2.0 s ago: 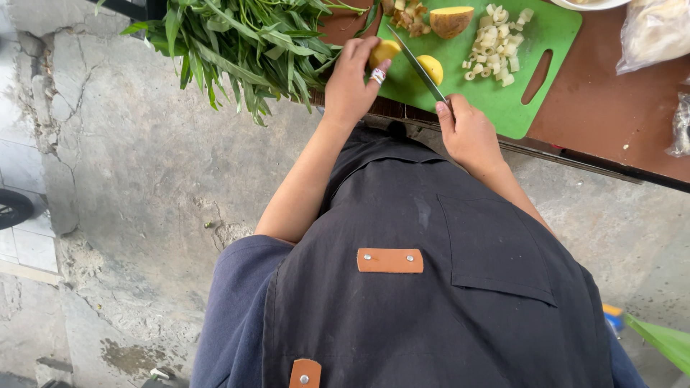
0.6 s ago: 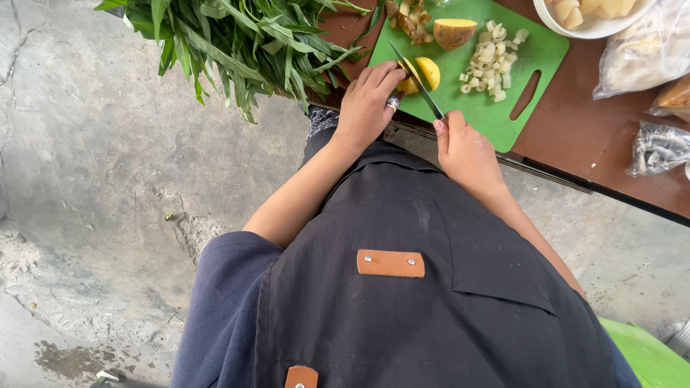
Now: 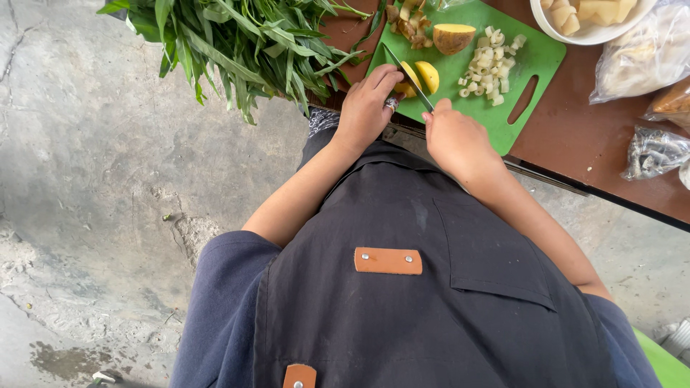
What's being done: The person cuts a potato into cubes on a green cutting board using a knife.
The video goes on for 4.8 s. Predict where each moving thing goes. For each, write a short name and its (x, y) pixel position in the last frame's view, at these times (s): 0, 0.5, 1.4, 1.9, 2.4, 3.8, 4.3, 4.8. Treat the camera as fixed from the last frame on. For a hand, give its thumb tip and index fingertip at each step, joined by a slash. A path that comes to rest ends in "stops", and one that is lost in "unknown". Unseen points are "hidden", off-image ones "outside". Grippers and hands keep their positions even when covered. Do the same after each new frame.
kitchen knife with wooden handle: (418, 91) (403, 76) (425, 111) (465, 191) (428, 156) (432, 142) (424, 129) (426, 135)
yellow potato chunk: (408, 79) (404, 76) (426, 99) (437, 118) (426, 111) (419, 104) stops
left hand: (395, 100)/(401, 76) (399, 97)/(398, 79) (409, 109)/(425, 101) (421, 133)/(441, 114) (410, 123)/(423, 93) (411, 110)/(416, 92) stops
right hand: (426, 116)/(443, 123) (414, 107)/(431, 104) (425, 130)/(437, 129) (461, 207)/(470, 203) (415, 194)/(417, 197) (425, 172)/(432, 185) (414, 158)/(423, 168) (414, 160)/(416, 168)

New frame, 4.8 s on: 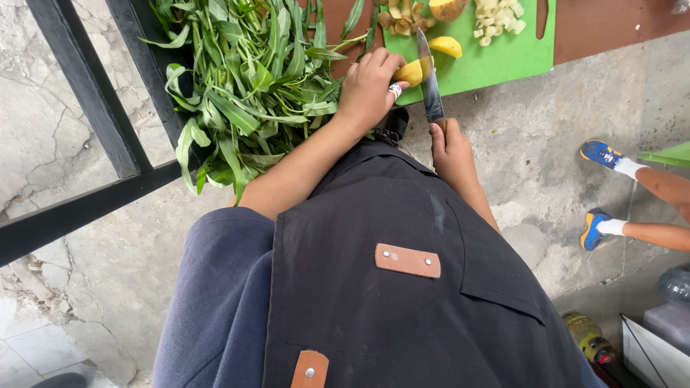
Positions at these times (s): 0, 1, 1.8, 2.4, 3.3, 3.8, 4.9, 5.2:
kitchen knife with wooden handle: (432, 95) (428, 95) (430, 77) (443, 63) (442, 60) (444, 69) (434, 66) (450, 59)
yellow potato chunk: (413, 72) (412, 73) (426, 81) (435, 77) (430, 78) (445, 67) (454, 65) (449, 69)
left hand: (406, 87)/(401, 66) (403, 87)/(407, 66) (414, 82)/(404, 66) (408, 83)/(398, 65) (423, 79)/(409, 48) (422, 74)/(413, 56) (425, 74)/(410, 62) (420, 75)/(407, 59)
right hand: (433, 126)/(438, 131) (435, 123)/(451, 129) (447, 109)/(462, 105) (468, 90)/(478, 81) (463, 88)/(475, 83) (464, 95)/(478, 95) (452, 87)/(464, 85) (469, 85)/(476, 85)

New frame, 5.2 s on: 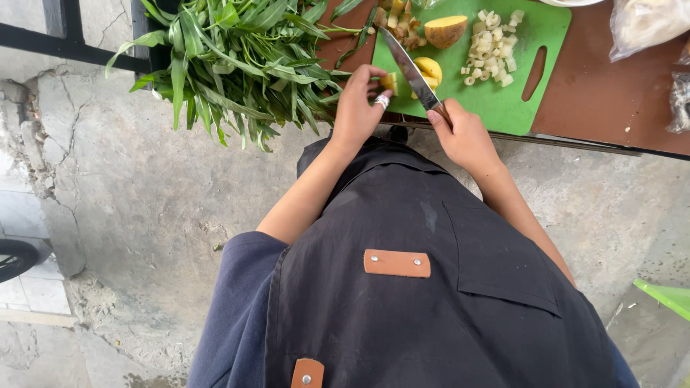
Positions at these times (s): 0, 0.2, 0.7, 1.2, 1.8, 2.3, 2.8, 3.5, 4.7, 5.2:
kitchen knife with wooden handle: (420, 87) (415, 88) (409, 101) (411, 132) (410, 121) (434, 111) (433, 111) (421, 107) (412, 91) (439, 102)
yellow potato chunk: (388, 83) (395, 89) (392, 84) (440, 91) stops
yellow potato wedge: (430, 68) (430, 68) (430, 68) (430, 68) (445, 80) (406, 53) (401, 90) stops
left hand: (392, 93)/(384, 75) (392, 88)/(386, 65) (401, 92)/(387, 71) (403, 78)/(428, 67) (429, 81)/(443, 69) (391, 69)/(397, 42) (393, 117)/(395, 95) (395, 103)/(384, 84) (397, 97)/(387, 81) (395, 111)/(410, 66)
right hand: (430, 115)/(439, 118) (425, 115)/(436, 114) (425, 123)/(431, 108) (428, 154)/(433, 138) (421, 142)/(431, 136) (442, 142)/(450, 140) (443, 143)/(452, 139) (433, 138)/(443, 128) (421, 117)/(435, 113) (445, 133)/(454, 134)

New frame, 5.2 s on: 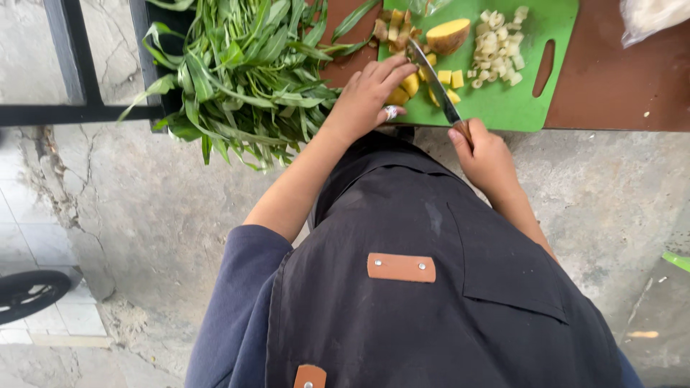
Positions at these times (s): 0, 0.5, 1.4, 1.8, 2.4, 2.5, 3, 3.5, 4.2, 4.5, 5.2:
kitchen knife with wooden handle: (444, 101) (438, 101) (430, 101) (422, 101) (426, 97) (427, 96) (434, 104) (409, 96) (410, 89) (408, 91) (438, 98)
yellow potato wedge: (403, 89) (403, 87) (403, 90) (402, 90) (400, 82) (398, 81) (383, 72) (383, 72) (383, 72) (389, 67) (380, 65)
left hand: (399, 114)/(409, 69) (388, 101)/(404, 71) (390, 100)/(406, 75) (391, 100)/(405, 78) (396, 80)/(411, 66) (392, 76)/(406, 65) (377, 67)/(375, 45) (366, 90)/(356, 72) (374, 83)/(362, 74) (368, 78)/(382, 62) (381, 84)/(377, 46)
right hand: (453, 133)/(463, 132) (448, 134)/(459, 133) (444, 127)/(459, 129) (433, 126)/(446, 124) (432, 119)/(444, 118) (433, 116)/(447, 118) (450, 136)/(460, 129) (426, 116)/(442, 109) (426, 106)/(439, 97) (424, 109)/(437, 100) (455, 126)/(468, 125)

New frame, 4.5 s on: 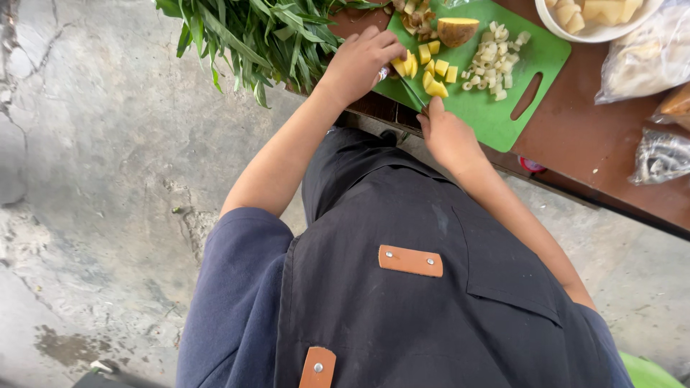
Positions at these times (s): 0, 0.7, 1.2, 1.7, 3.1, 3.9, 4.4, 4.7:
kitchen knife with wooden handle: (412, 95) (439, 111) (444, 101) (453, 107) (424, 111) (435, 130) (444, 127) (444, 126)
yellow potato wedge: (404, 65) (397, 59) (397, 61) (393, 65) (410, 88) (418, 103) (426, 98) (423, 99)
left hand: (381, 68)/(401, 58) (391, 79)/(401, 40) (389, 81)/(412, 35) (384, 81)/(404, 51) (404, 111)/(408, 78) (400, 108)/(426, 76) (411, 106)/(427, 71) (423, 118)/(424, 68)
right hand: (421, 117)/(434, 113) (446, 142)/(455, 145) (448, 128)/(459, 135) (456, 143)/(464, 150) (420, 148)/(427, 149) (431, 164)/(441, 166) (439, 160)/(448, 161) (442, 159)/(451, 159)

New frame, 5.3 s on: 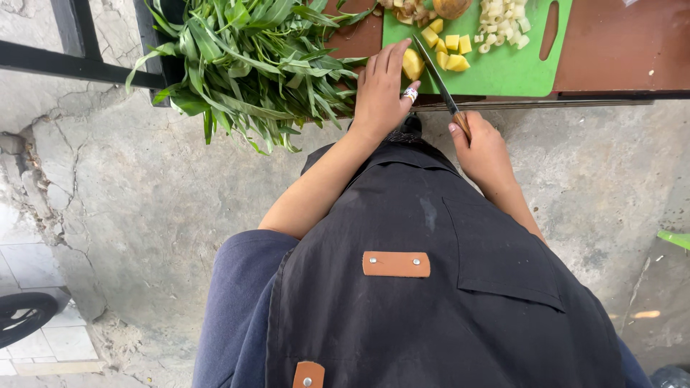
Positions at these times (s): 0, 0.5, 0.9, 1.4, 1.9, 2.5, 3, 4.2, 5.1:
kitchen knife with wooden handle: (444, 93) (443, 94) (449, 75) (428, 64) (424, 64) (427, 71) (431, 76) (429, 64) (444, 79)
yellow potato wedge: (413, 64) (414, 60) (410, 52) (406, 57) (405, 62) (406, 57) (413, 60) (410, 61) (437, 51)
left hand: (415, 88)/(404, 41) (412, 84)/(411, 54) (408, 75)/(407, 48) (407, 78)/(407, 49) (411, 79)/(402, 54) (395, 75)/(398, 63) (409, 72)/(402, 56) (419, 80)/(404, 53) (447, 66)/(446, 52)
right hand: (454, 126)/(460, 126) (454, 123)/(459, 125) (464, 99)/(481, 106) (440, 91)/(455, 94) (430, 87)/(442, 91) (430, 100)/(443, 100) (440, 103)/(452, 105) (437, 89)/(447, 88) (455, 112)/(470, 90)

